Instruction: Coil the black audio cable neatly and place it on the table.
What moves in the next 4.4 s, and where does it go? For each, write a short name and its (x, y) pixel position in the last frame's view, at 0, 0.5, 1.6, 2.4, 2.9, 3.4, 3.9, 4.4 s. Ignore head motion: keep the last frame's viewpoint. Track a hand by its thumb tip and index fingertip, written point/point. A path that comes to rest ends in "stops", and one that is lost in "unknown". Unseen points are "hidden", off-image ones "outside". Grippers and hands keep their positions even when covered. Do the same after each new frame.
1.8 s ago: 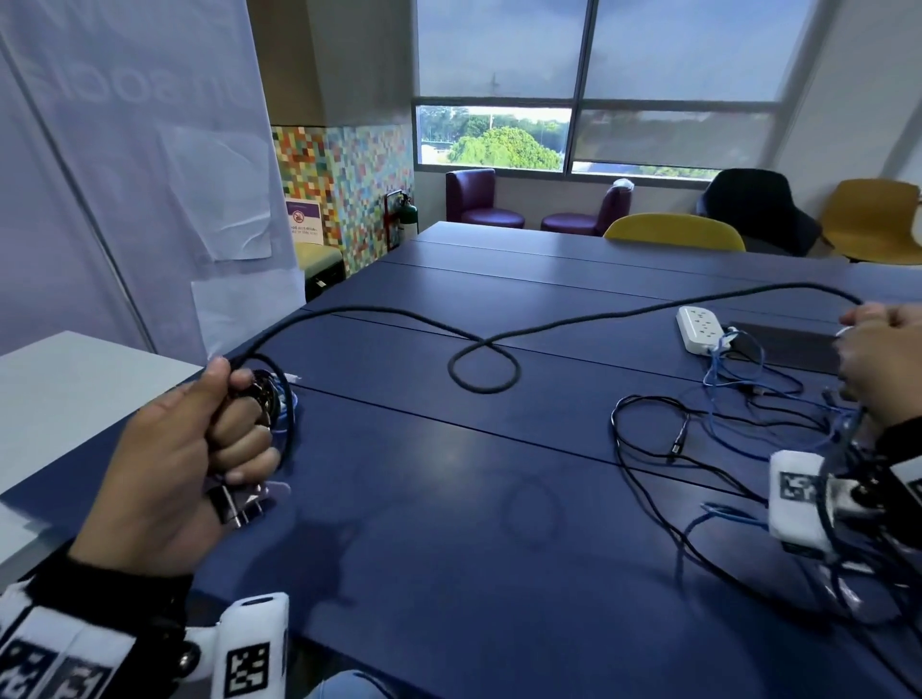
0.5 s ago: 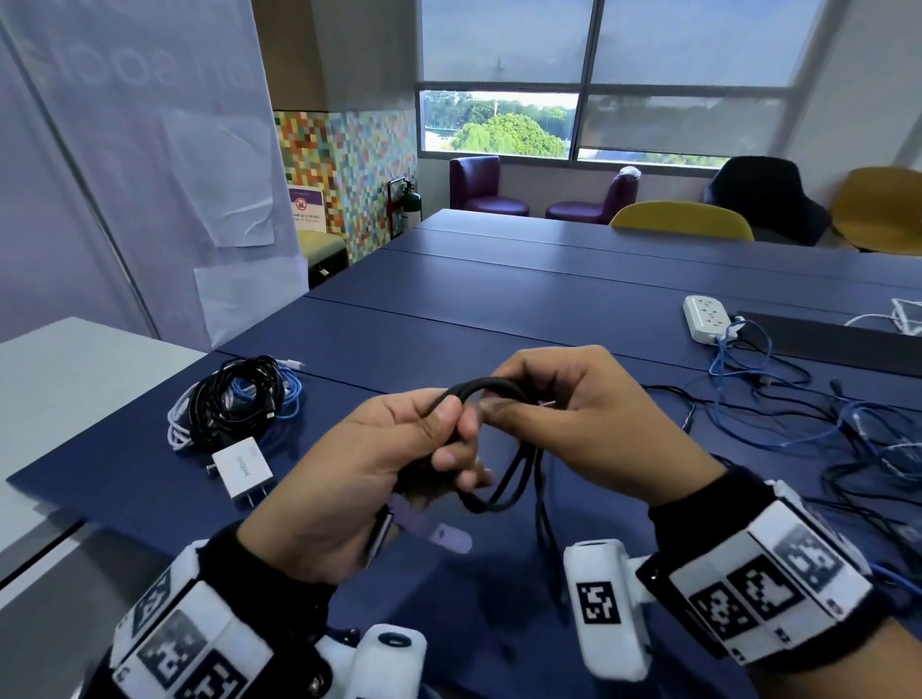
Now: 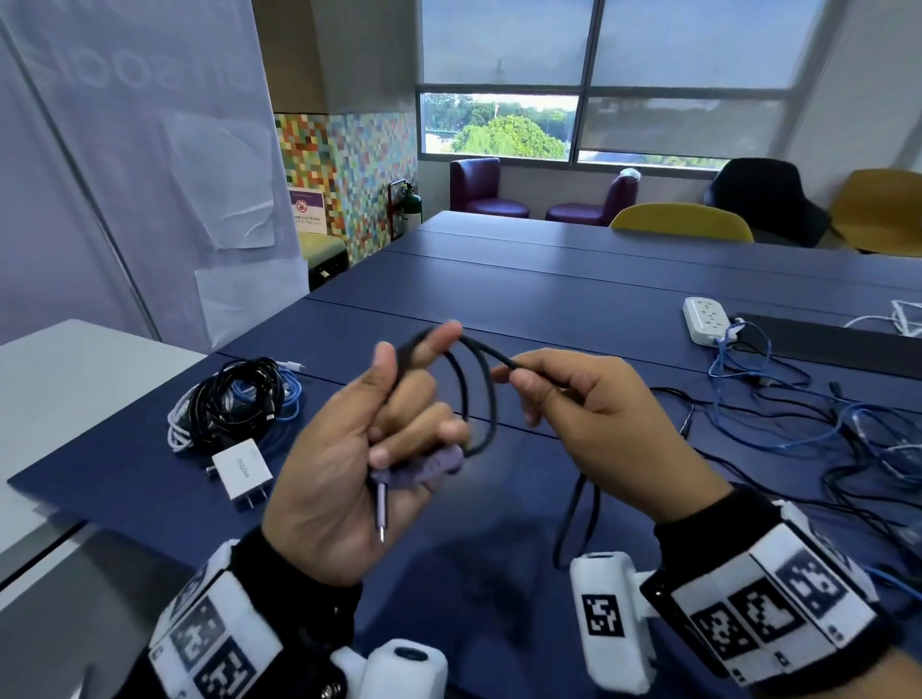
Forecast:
thick black cable with purple strap: (449, 392) (396, 384) (466, 445) (420, 400) (483, 443) (474, 413) (423, 387) (454, 416)
left hand: (404, 346)/(473, 336) (386, 328)/(398, 294) (471, 418)/(525, 434) (424, 340)/(447, 325) (510, 397)/(530, 442) (456, 354)/(544, 351) (413, 326)/(458, 316) (477, 382)/(490, 355)
right hand: (513, 371)/(492, 385) (505, 521)/(455, 496) (588, 360)/(581, 357) (484, 476)/(538, 495) (509, 395)/(534, 411) (523, 363)/(498, 366) (492, 439)/(500, 464) (520, 431)/(549, 464)

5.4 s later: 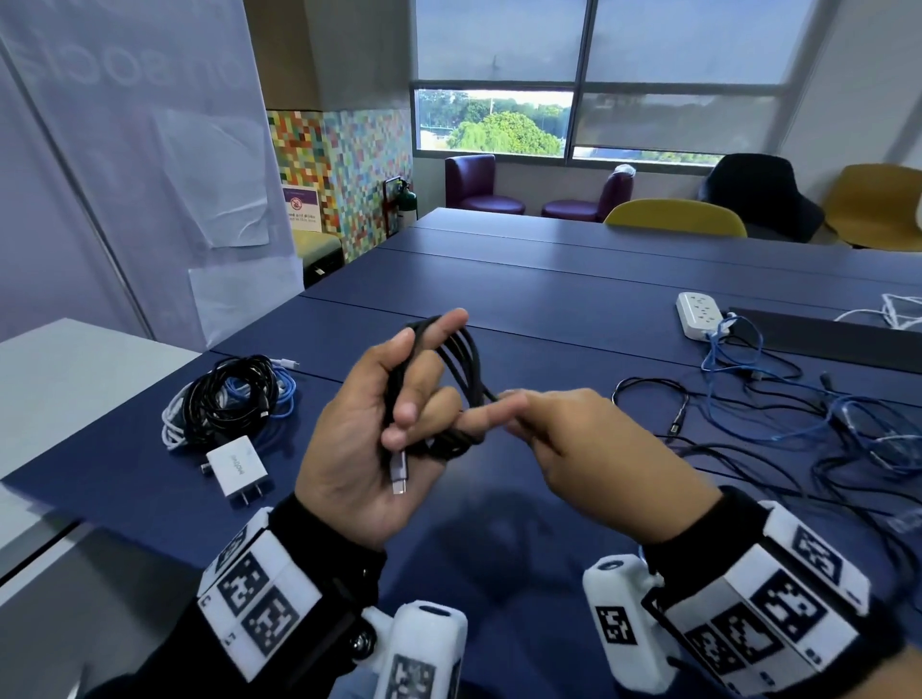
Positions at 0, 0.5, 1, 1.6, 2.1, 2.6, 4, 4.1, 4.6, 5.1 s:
thick black cable with purple strap: (436, 386) (424, 389) (480, 423) (444, 372) (402, 371) (477, 441) (461, 391) (465, 393) (497, 415) (505, 407)
left hand: (422, 338)/(482, 323) (432, 338)/(454, 331) (520, 385)/(550, 405) (431, 337)/(484, 308) (404, 323)/(419, 305) (495, 366)/(536, 425) (437, 361)/(426, 399) (435, 363)/(426, 409) (454, 400)/(489, 384) (479, 344)/(455, 374)
right hand: (502, 415)/(490, 416) (507, 444)/(518, 468) (526, 354)/(535, 359) (504, 397)/(494, 401) (491, 455)/(511, 465) (495, 380)/(507, 371) (488, 378)/(446, 402) (492, 378)/(458, 377) (524, 370)/(492, 369) (525, 365)/(492, 331)

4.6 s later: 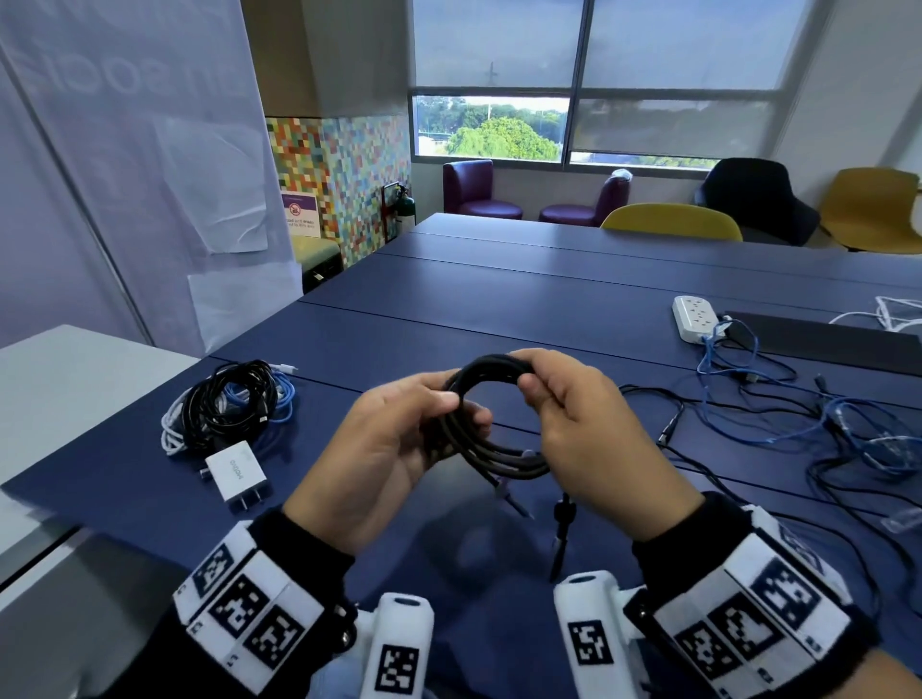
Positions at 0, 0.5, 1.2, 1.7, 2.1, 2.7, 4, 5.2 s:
thick black cable with purple strap: (494, 418) (502, 410) (459, 366) (466, 367) (483, 373) (500, 393) (508, 417) (488, 428)
left hand: (452, 403)/(487, 387) (476, 348)/(453, 378) (412, 329)/(399, 372) (414, 331)/(408, 368) (446, 340)/(425, 372) (452, 343)/(455, 380) (469, 347)/(459, 392) (452, 377)/(433, 388)
right hand: (521, 373)/(489, 372) (522, 369)/(489, 335) (487, 443)/(503, 435) (497, 443)/(489, 467) (512, 451)/(518, 470) (518, 415)/(513, 441) (527, 447)/(499, 425) (529, 468)/(506, 430)

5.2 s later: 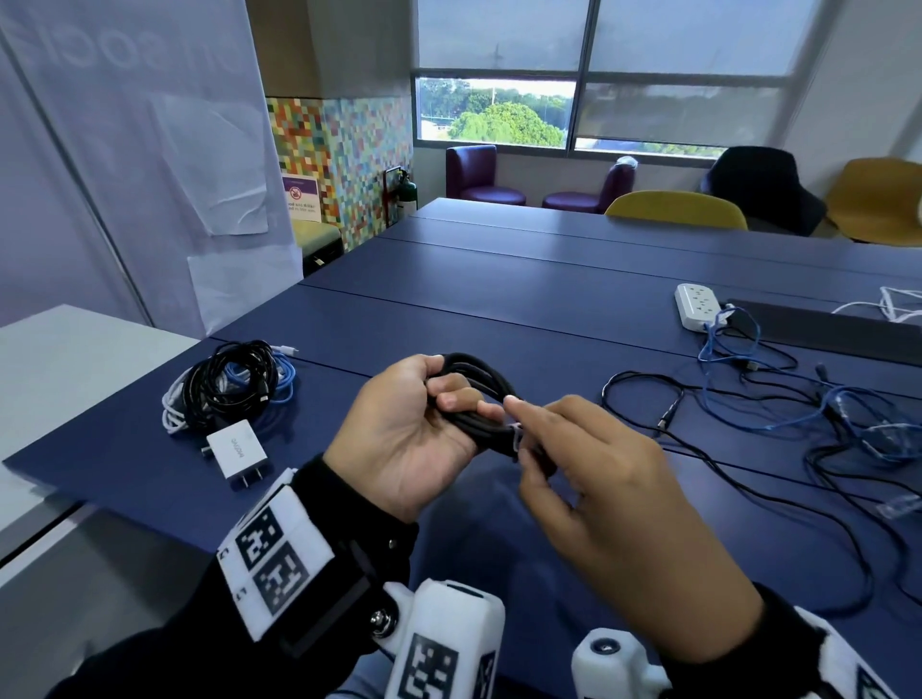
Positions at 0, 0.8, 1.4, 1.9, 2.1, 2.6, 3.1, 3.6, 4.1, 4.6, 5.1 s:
thick black cable with purple strap: (487, 408) (499, 384) (544, 407) (533, 427) (528, 430) (529, 433) (538, 426) (540, 423) (532, 421) (542, 427) (522, 399)
left hand: (452, 358)/(433, 368) (464, 342)/(492, 371) (566, 421)/(579, 342) (541, 371)/(550, 362) (549, 388)/(538, 377) (562, 394)/(565, 376) (568, 379)/(558, 372) (562, 380)/(557, 369) (552, 375)/(548, 378) (556, 383)/(560, 378) (513, 348)/(525, 326)
right hand: (527, 447)/(504, 410) (543, 416)/(530, 391) (565, 397)/(551, 388) (563, 358)/(545, 367) (576, 345)/(555, 349) (589, 341)/(583, 332) (581, 343)/(577, 340) (579, 338)/(584, 328) (612, 383)/(580, 380) (612, 400)/(613, 433) (586, 385)/(603, 407)

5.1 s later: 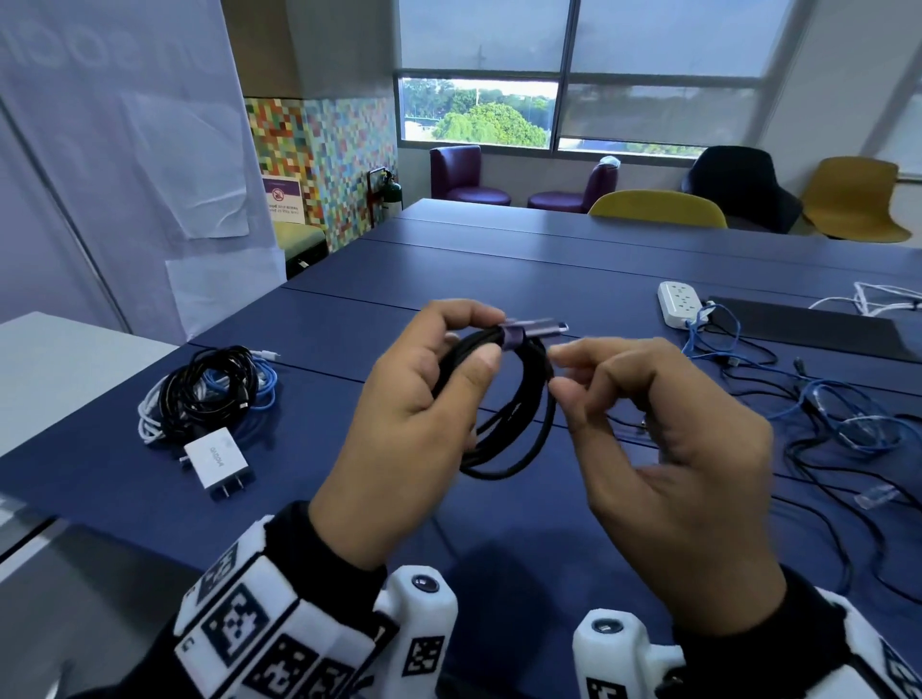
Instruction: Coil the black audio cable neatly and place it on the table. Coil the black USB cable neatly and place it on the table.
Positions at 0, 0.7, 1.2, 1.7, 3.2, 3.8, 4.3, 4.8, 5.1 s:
thick black cable with purple strap: (504, 401) (226, 300) (205, 371) stops
thin black USB cable: (814, 483) (597, 438) (602, 400) (607, 406) (580, 273) (496, 398) (543, 409) (527, 405) (494, 380)
left hand: (495, 349)/(507, 326) (205, 277)/(221, 259) (189, 344)/(191, 347) (127, 266)/(157, 323) (479, 293)/(518, 303) (487, 352)/(503, 301) (535, 416)/(598, 402) (547, 366)/(587, 368) (485, 318)/(514, 306)
right hand: (568, 385)/(586, 407) (565, 436)/(565, 412) (621, 461)/(606, 434) (609, 430)/(609, 413) (671, 253)/(659, 258) (554, 425)/(575, 467) (588, 351)/(596, 384) (580, 394)/(553, 385) (540, 444)/(571, 474)

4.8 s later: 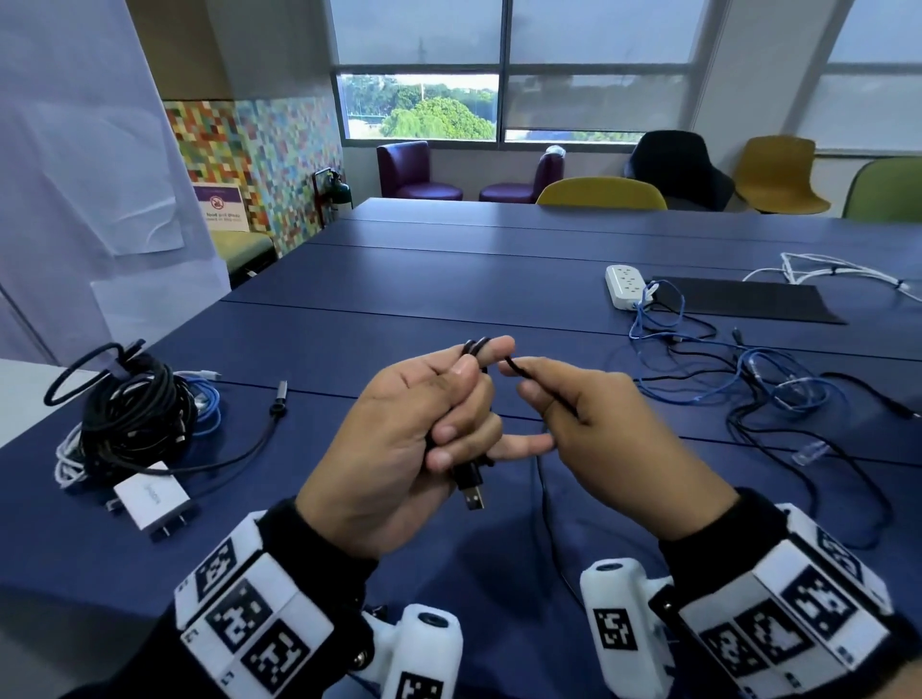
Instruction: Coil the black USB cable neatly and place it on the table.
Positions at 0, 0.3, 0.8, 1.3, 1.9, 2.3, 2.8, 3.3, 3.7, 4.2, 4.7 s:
thin black USB cable: (468, 404) (432, 382) (469, 416) (493, 418) (423, 384) (427, 406) (489, 445) (445, 398) (416, 417) (482, 434) (482, 444)
thin blue cable: (728, 369) (728, 369) (728, 369) (728, 369) (721, 373) (711, 377) (788, 370) (708, 373) (705, 380) (757, 389) (751, 390)
left hand: (484, 363)/(527, 360) (418, 319)/(450, 304) (487, 393)/(512, 350) (484, 392)/(544, 398) (382, 323)/(428, 306) (440, 357)/(456, 315) (504, 426)/(561, 417) (430, 348)/(483, 340) (414, 360)/(433, 327) (490, 427)/(527, 410) (488, 423)/(540, 419)
right hand: (525, 386)/(499, 379) (490, 440)/(523, 466) (500, 446)/(547, 471) (528, 342)/(519, 352) (503, 468)/(517, 474) (484, 480)/(504, 501) (524, 377)/(549, 392) (512, 440)/(487, 421) (505, 493)/(497, 502) (516, 404)/(528, 405) (534, 365)/(516, 379)

